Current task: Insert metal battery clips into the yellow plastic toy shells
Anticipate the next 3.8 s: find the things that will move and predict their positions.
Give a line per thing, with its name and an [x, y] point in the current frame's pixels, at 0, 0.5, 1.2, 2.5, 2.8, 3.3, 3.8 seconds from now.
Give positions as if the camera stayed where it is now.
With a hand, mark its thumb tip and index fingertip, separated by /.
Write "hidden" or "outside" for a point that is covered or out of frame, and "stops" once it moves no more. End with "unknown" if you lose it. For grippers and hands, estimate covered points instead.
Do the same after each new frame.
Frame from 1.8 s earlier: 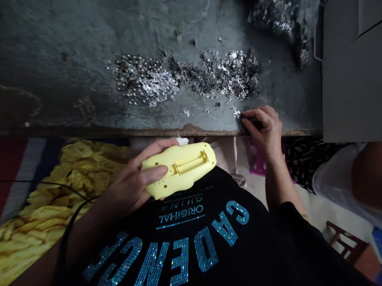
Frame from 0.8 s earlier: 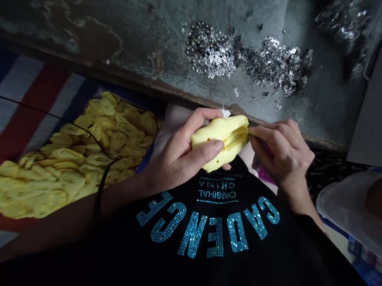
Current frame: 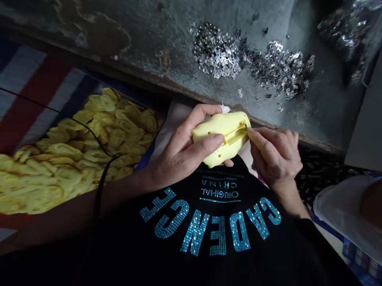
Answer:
yellow plastic toy shell: [226, 140] [227, 140] [227, 139] [254, 165] [227, 135] [209, 135] [198, 132]
right hand: [253, 141]/[246, 130] [261, 137]/[255, 131] [258, 134]/[255, 122] [257, 154]/[270, 132] [239, 150]/[242, 121] [225, 145]/[224, 137] [237, 102]/[237, 103]

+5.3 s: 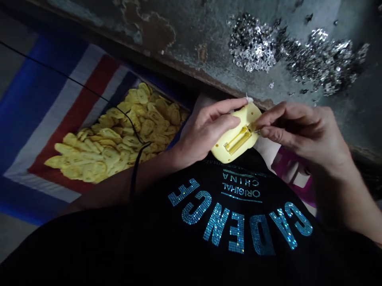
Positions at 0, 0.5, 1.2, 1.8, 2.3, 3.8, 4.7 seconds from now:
yellow plastic toy shell: [237, 133] [246, 142] [249, 144] [248, 140] [252, 140] [250, 136] [248, 140]
small metal battery clip: [251, 128] [263, 135] [260, 131] [259, 128] [263, 134] [263, 129] [260, 131]
left hand: [242, 119]/[251, 103] [253, 126]/[258, 113] [258, 127]/[263, 115] [255, 121]/[256, 112] [264, 128]/[260, 107] [260, 124]/[256, 106] [256, 122]/[256, 115]
right hand: [258, 135]/[256, 126] [261, 152]/[273, 131] [260, 134]/[269, 125] [267, 129]/[265, 130] [264, 137]/[266, 138] [262, 133]/[266, 136] [258, 133]/[263, 134]

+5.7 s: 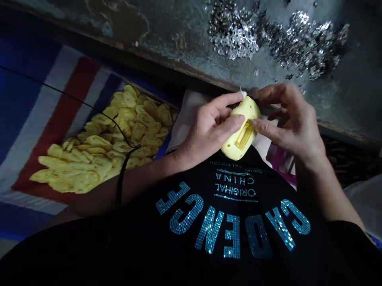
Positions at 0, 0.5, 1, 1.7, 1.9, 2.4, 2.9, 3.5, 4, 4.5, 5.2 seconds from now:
yellow plastic toy shell: [241, 129] [264, 125] [274, 128] [238, 99] [234, 93] [231, 107] [233, 106] [237, 104] [242, 111] [238, 117] [244, 116]
small metal battery clip: hidden hidden hidden hidden hidden hidden hidden [280, 93] [269, 102] [252, 107] [258, 112]
left hand: [247, 116]/[246, 97] [265, 150]/[269, 105] [270, 159]/[275, 140] [220, 127]/[238, 86] [222, 115]/[238, 88] [218, 119]/[240, 100] [218, 96]/[248, 101] [223, 91]/[249, 103] [230, 93]/[255, 114] [231, 96]/[257, 118] [242, 105]/[253, 109]
right hand: [247, 126]/[255, 104] [261, 129]/[276, 100] [259, 135]/[280, 98] [310, 84]/[304, 85] [293, 88]/[292, 85] [286, 81]/[287, 81] [296, 72]/[290, 75] [283, 93]/[277, 92] [272, 105]/[271, 104] [259, 113]/[249, 107] [257, 116]/[258, 96]

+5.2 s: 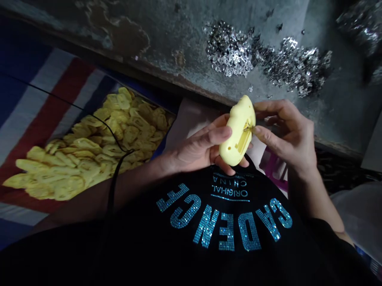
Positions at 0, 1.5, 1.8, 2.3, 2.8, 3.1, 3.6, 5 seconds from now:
yellow plastic toy shell: hidden hidden outside [214, 52] [227, 117] [225, 117] [231, 128] [248, 137]
small metal battery clip: hidden hidden hidden hidden hidden [288, 108] [280, 102] [272, 125]
left hand: [236, 126]/[248, 124] [118, 126]/[94, 113] [122, 115]/[121, 109] [203, 88]/[206, 88] [221, 125]/[226, 118] [221, 129]/[222, 117] [229, 121]/[232, 120] [245, 136]/[243, 133]
right hand: [250, 132]/[252, 113] outside outside [220, 80]/[222, 82] [288, 112]/[284, 111] [291, 114]/[290, 111] [280, 103]/[278, 104] [273, 135]/[268, 129]

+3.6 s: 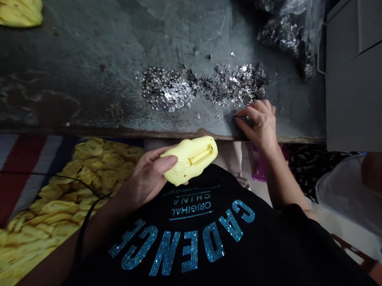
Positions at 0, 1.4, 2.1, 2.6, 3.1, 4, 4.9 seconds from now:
yellow plastic toy shell: [189, 160] [192, 174] [191, 171] [190, 173] [192, 177] [226, 185] [188, 173]
small metal battery clip: [235, 116] [222, 149] [216, 148] [203, 155] [206, 162] hidden hidden
left hand: [180, 157]/[190, 150] [181, 180]/[193, 167] [178, 175]/[193, 164] [180, 177]/[190, 166] [191, 184]/[196, 172] [218, 236]/[234, 156] [194, 168]/[182, 160]
right hand: [236, 117]/[235, 117] [228, 155]/[218, 153] [228, 153]/[211, 151] [228, 150]/[217, 150] [222, 149]/[215, 138] [230, 167]/[232, 147] [194, 186]/[193, 152]

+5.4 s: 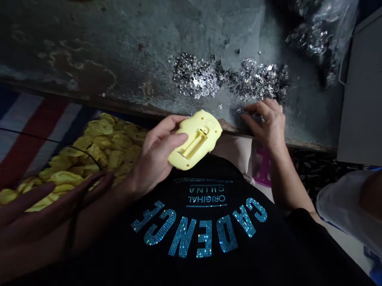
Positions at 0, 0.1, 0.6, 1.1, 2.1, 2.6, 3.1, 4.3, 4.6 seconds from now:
yellow plastic toy shell: [195, 140] [195, 140] [195, 142] [198, 153] [201, 155] [203, 153] [202, 152] [205, 146] [213, 144]
small metal battery clip: [239, 110] [237, 111] [233, 116] [212, 147] [211, 145] [210, 144] [213, 145] [217, 139] hidden
left hand: [191, 133]/[191, 122] [191, 132]/[192, 122] [193, 132]/[192, 130] [196, 142]/[199, 139] [198, 137]/[204, 140] [201, 136]/[208, 137] [198, 133]/[204, 138] [200, 134]/[202, 133] [214, 142]/[213, 139]
right hand: [244, 113]/[246, 112] [240, 112]/[242, 112] [234, 117]/[233, 117] [215, 151]/[211, 150] [221, 151]/[213, 152] [221, 149]/[206, 149] [225, 153]/[211, 150] [236, 144]/[226, 139] [218, 149]/[218, 114]

